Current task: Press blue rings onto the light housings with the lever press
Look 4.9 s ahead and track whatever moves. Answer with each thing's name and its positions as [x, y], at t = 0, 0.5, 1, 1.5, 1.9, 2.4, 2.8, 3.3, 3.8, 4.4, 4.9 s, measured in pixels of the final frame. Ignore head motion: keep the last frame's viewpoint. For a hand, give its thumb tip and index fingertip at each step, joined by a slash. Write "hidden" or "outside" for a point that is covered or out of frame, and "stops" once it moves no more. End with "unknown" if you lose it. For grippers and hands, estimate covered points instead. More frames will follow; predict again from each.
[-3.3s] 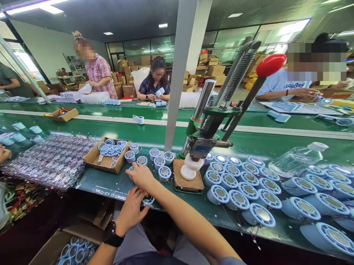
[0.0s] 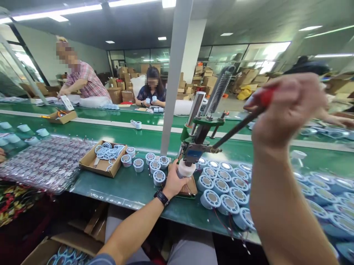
press lever with red knob: [268, 97] [238, 86] [250, 83] [250, 83] [250, 83] [250, 83] [250, 83] [250, 83] [250, 83] [249, 80] [238, 236]
blue light housing: [184, 174] [186, 174] [133, 190] [145, 168] stops
blue light housing: [138, 165] [138, 165] [138, 165] [154, 169] [180, 208] [178, 207] [171, 209] [165, 206] [165, 206] [183, 175] [184, 176]
blue plastic ring: hidden hidden [133, 187] [145, 166] stops
blue plastic ring: hidden hidden hidden hidden hidden [147, 194] [155, 199] [167, 202] [166, 202] hidden hidden
left hand: [191, 179]/[179, 159] [192, 179]/[179, 159] [136, 198]/[132, 184] [130, 165]/[131, 159] [102, 144]/[98, 147] [141, 194]/[148, 189] [156, 204]/[156, 188] [166, 207]/[166, 187] [167, 208]/[166, 193] [190, 176]/[188, 165] [189, 180]/[181, 161]
right hand: [285, 86]/[254, 96] [250, 73]/[231, 80] [141, 165]/[133, 160] [154, 175]/[146, 165] [187, 222]/[172, 211] [178, 211]/[174, 197] [173, 214]/[174, 197] [166, 210]/[174, 191] [169, 215]/[168, 192] [252, 63]/[229, 77] [241, 236]/[227, 226]

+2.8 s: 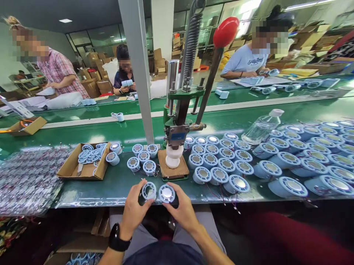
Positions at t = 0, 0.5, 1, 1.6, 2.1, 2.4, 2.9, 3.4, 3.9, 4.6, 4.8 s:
press lever with red knob: [226, 32] [226, 32] [226, 32] [222, 33] [229, 215] [233, 29] [224, 36] stops
blue light housing: [168, 194] [161, 193] [161, 193] [173, 159] [174, 160] [174, 159] [134, 180] [137, 171] stops
blue light housing: [112, 158] [112, 158] [112, 158] [112, 158] [112, 158] [112, 158] [112, 158] [112, 158] [112, 159] [123, 177] [164, 193]
blue plastic ring: [148, 191] [161, 191] [160, 191] hidden hidden hidden [133, 178] [137, 170] stops
left hand: [150, 195]/[148, 180] [160, 196]/[156, 177] [162, 197]/[158, 182] [179, 159]/[175, 149] [179, 163]/[168, 146] [180, 163]/[167, 145] [136, 186]/[129, 174] unknown
right hand: [168, 200]/[167, 185] [161, 198]/[166, 178] [165, 202]/[160, 182] [223, 3]/[199, 33] [232, 214]/[217, 209] [230, 19]/[212, 35] [193, 94]/[190, 63] [136, 178]/[128, 172] [111, 163]/[108, 158] [121, 186]/[114, 176] [160, 197]/[156, 187]

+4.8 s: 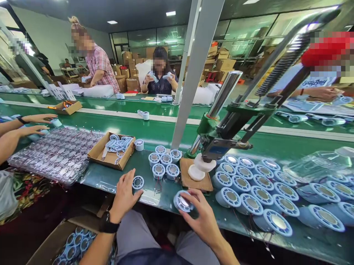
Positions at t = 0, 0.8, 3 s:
press lever with red knob: [329, 50] [329, 50] [319, 13]
blue plastic ring: [138, 183] [190, 199] hidden
left hand: [139, 187]/[136, 170] [186, 204]/[194, 188] unknown
right hand: [182, 205]/[179, 193] [185, 202]/[199, 191] [295, 29]/[276, 33]

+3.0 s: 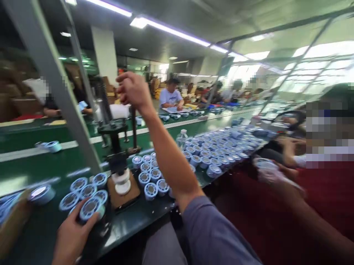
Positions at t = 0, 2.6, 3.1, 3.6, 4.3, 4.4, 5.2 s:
press lever with red knob: [122, 77] [133, 94] stops
blue light housing: [42, 194] [32, 206] [45, 179] [131, 229] [130, 228] [131, 226] [112, 236]
blue plastic ring: hidden hidden hidden hidden [101, 239] [102, 237] [110, 233]
right hand: [120, 83]/[113, 83] [26, 216]/[22, 204] [30, 196]/[26, 184] [131, 239]/[120, 236] [126, 237]/[121, 233] [127, 238]/[122, 233] [114, 243]/[111, 220]

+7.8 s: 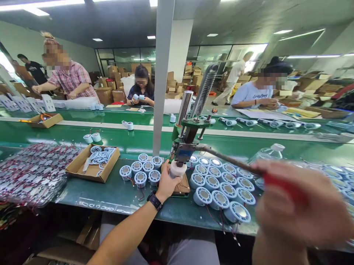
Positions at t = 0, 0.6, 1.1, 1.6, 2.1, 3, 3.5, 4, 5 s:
press lever with red knob: [285, 188] [234, 80] stops
blue light housing: [154, 177] [154, 177] hidden hidden hidden [331, 222] [280, 199] [275, 195] [275, 195]
blue light housing: [137, 167] [137, 167] [137, 167] [137, 167] [137, 167] [133, 164] [137, 165] [135, 164] [146, 194]
blue light housing: [141, 179] [141, 179] [141, 181] [147, 180] [146, 182] [294, 219] [275, 215] [283, 206] [290, 201]
blue light housing: [126, 172] [126, 172] [126, 172] [126, 172] hidden hidden [132, 171] [129, 172] [137, 204]
blue light housing: [176, 173] [122, 202] [132, 190] [142, 195] [140, 197] [286, 231] [278, 224] [271, 217] [276, 219]
blue plastic ring: [137, 166] [137, 166] [137, 166] [137, 166] [137, 166] [134, 162] [137, 163] [136, 163] [146, 192]
blue plastic ring: [141, 177] [141, 177] [141, 180] [147, 179] [146, 180] [294, 216] [289, 210] [285, 204] [293, 199]
blue plastic ring: [125, 171] [125, 171] [125, 171] [125, 171] hidden hidden hidden hidden [136, 204]
blue plastic ring: hidden [122, 200] [132, 189] [142, 194] [140, 196] hidden hidden [273, 215] [278, 217]
left hand: [181, 177]/[169, 159] [125, 206]/[118, 189] [131, 195]/[134, 179] unknown
right hand: [261, 177]/[255, 169] [193, 157]/[190, 144] [141, 193]/[142, 178] [137, 204]/[138, 178] [140, 211]/[139, 186] [281, 217]/[305, 219] [260, 198]/[280, 196] [287, 203]/[295, 203] [129, 215]/[137, 193]

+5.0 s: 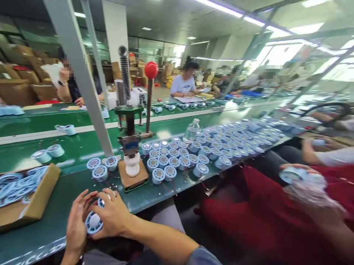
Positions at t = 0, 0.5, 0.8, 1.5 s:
blue light housing: [104, 204] [200, 170] [194, 175] [178, 179]
blue light housing: [95, 222] [189, 183] [185, 179] [164, 176]
blue plastic ring: [103, 202] [200, 169] [194, 174] [178, 177]
blue plastic ring: [94, 222] [190, 183] [185, 178] [165, 174]
left hand: [83, 199]/[87, 192] [81, 201]/[86, 197] [81, 201]/[89, 198] [112, 170]/[108, 161]
right hand: [87, 240]/[93, 209] [181, 182]/[188, 175] [179, 178]/[185, 170] [160, 196]/[161, 180]

